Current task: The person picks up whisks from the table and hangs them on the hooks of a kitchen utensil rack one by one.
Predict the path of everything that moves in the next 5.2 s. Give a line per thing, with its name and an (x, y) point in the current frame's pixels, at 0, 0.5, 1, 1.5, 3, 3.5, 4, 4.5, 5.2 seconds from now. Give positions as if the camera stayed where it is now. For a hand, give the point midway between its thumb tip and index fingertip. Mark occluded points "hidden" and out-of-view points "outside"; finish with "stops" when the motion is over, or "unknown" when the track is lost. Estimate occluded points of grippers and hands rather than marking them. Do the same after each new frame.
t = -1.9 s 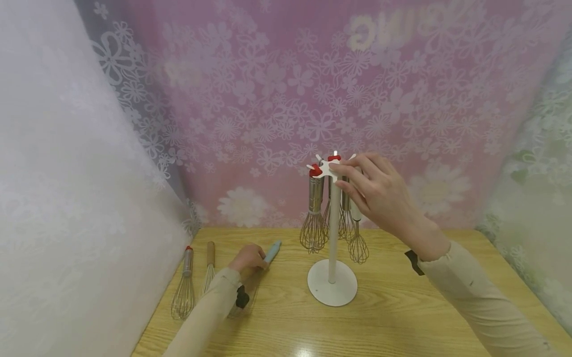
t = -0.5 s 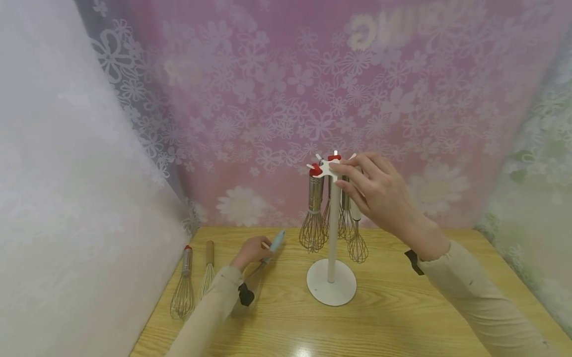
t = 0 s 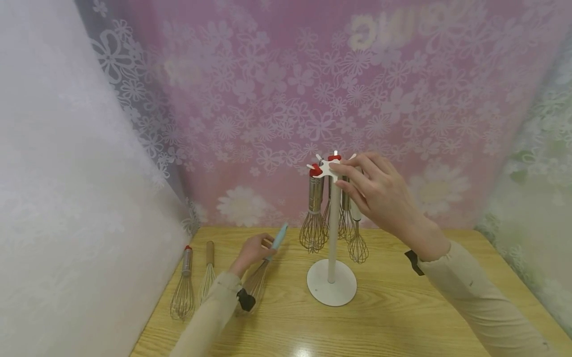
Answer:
blue-handled whisk: (269, 258) (271, 255) (272, 253) (273, 248) (287, 235) (292, 232) (295, 228) (300, 223) (302, 221)
left hand: (282, 246) (283, 243) (283, 240) (282, 236) (295, 217) (300, 214) (304, 208) (310, 203) (312, 203)

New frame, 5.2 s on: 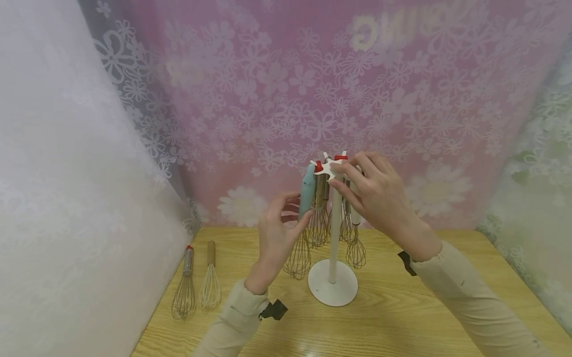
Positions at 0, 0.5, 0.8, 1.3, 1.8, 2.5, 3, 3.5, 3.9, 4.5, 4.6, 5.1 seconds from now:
blue-handled whisk: (304, 221) (304, 220) (308, 219) (314, 219) (314, 219) (318, 217) stops
left hand: (314, 203) (314, 202) (318, 202) (324, 203) (323, 203) (326, 203) (323, 203) (321, 202) (317, 201) (304, 205) (301, 206) (284, 214)
right hand: (337, 175) (337, 175) (337, 175) (340, 174) (349, 171) stops

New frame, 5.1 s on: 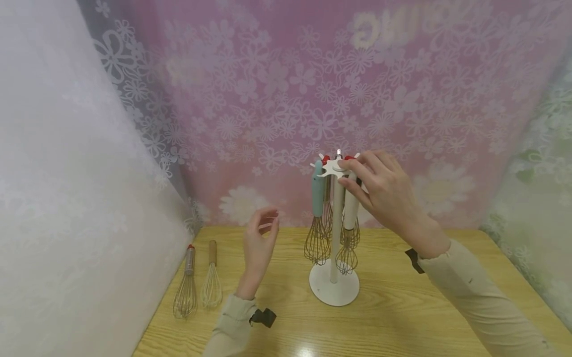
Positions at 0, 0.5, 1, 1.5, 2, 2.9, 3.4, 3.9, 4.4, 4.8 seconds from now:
wooden-handled whisk: (213, 271) (213, 271) (213, 271) (213, 271) (213, 271) (215, 269) (216, 269) (219, 269) (225, 269) (229, 269)
left hand: (284, 214) (264, 219) (242, 224) (227, 230) (217, 241) (218, 254) (219, 254) (223, 253) (231, 252) (236, 253)

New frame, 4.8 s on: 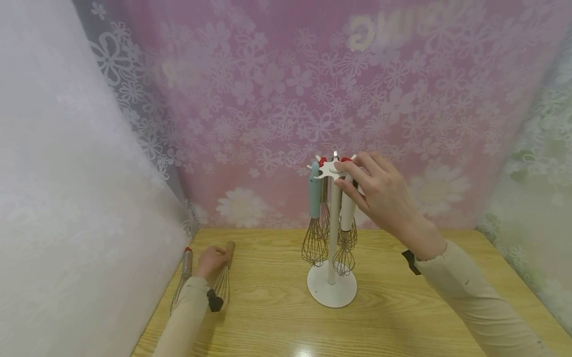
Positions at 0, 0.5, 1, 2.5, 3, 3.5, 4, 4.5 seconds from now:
wooden-handled whisk: (226, 271) (230, 270) (235, 270) (251, 273) (256, 274) (260, 274) (263, 271) (266, 267)
left hand: (233, 255) (238, 255) (244, 255) (263, 260) (270, 263) (274, 266) (276, 262) (280, 254)

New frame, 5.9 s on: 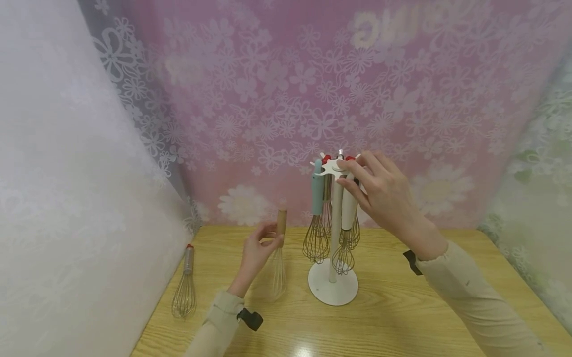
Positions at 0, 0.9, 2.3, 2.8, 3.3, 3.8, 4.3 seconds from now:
wooden-handled whisk: (279, 253) (288, 241) (304, 218) (310, 215) (315, 214) stops
left hand: (286, 229) (295, 218) (310, 200) (317, 196) (323, 194) stops

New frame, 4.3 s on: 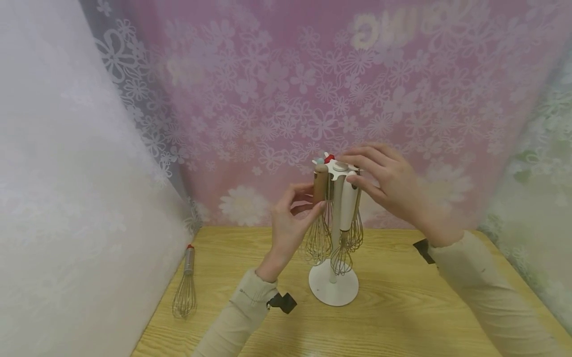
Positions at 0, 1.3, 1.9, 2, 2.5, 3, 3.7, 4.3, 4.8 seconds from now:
left hand: (326, 194) (299, 195) (279, 206) (273, 209) (248, 218) (223, 224) (201, 242) (195, 257) (198, 260)

